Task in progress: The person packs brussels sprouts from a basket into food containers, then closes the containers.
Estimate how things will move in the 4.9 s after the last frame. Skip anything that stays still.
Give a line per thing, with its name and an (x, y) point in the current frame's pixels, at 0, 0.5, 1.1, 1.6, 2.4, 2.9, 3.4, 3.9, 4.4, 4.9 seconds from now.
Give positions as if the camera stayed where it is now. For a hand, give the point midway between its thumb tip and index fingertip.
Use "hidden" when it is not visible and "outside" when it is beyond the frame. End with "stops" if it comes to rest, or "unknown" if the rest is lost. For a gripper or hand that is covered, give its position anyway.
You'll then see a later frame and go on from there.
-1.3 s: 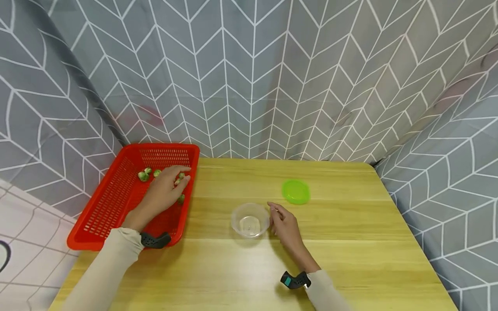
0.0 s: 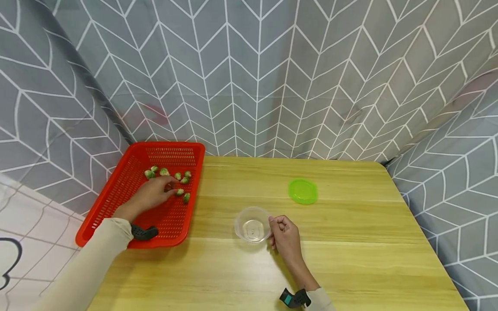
pale green brussels sprout: (180, 192) (180, 192) (178, 190) (174, 189) (178, 186) (196, 190) (219, 199) (239, 208) (252, 216) (262, 221)
left hand: (175, 189) (178, 192) (176, 192) (172, 190) (176, 188) (194, 193) (219, 203) (239, 212) (251, 219) (263, 226)

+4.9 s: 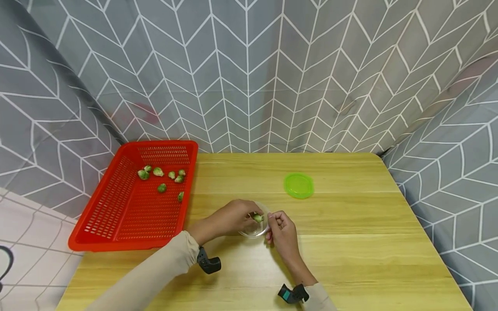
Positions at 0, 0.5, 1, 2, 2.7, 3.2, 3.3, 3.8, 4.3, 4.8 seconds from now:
left hand: (258, 222) (258, 226) (256, 227) (256, 227) (258, 224) (256, 216) (255, 214) (242, 198) (219, 186) (197, 182)

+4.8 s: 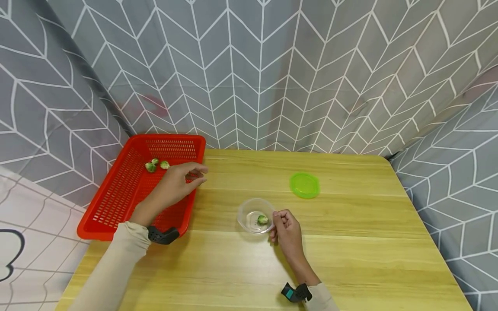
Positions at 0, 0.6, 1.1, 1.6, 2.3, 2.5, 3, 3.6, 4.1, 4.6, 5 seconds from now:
left hand: (204, 177) (185, 177) (181, 182) (183, 185) (186, 191) (186, 191) (186, 191) (186, 191) (184, 190) (180, 189) (178, 186)

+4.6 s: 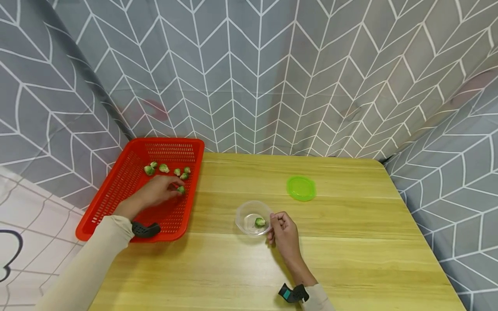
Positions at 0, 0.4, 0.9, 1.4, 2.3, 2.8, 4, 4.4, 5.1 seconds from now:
green brussels sprout: (181, 189) (179, 186) (180, 181) (187, 181) (212, 193) (225, 199) (256, 218) (261, 223) (263, 225)
left hand: (178, 191) (176, 188) (177, 183) (184, 182) (210, 194) (224, 201) (254, 221) (260, 227) (263, 230)

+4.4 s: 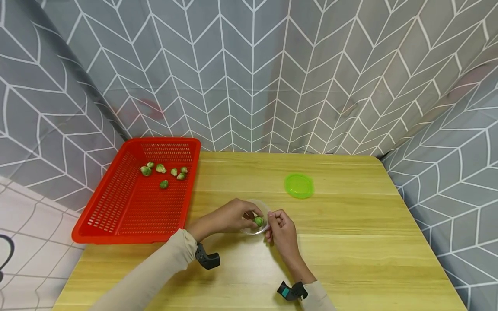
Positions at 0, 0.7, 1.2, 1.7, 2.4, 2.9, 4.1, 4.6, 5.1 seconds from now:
green brussels sprout: (258, 221) (260, 223) (260, 224) (258, 225) (245, 223) stops
left hand: (258, 225) (261, 229) (260, 229) (259, 228) (255, 222) (249, 211) (224, 196) (207, 189) (188, 183)

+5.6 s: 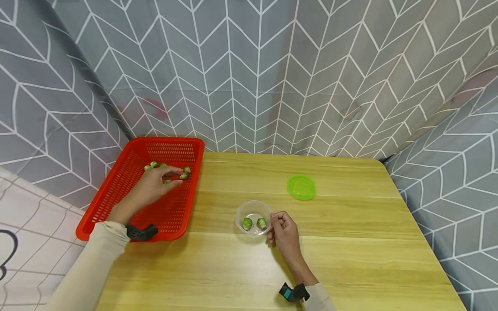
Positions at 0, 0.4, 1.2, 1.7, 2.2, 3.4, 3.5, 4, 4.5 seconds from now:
left hand: (178, 178) (174, 178) (168, 176) (166, 179) (167, 184) (165, 182) stops

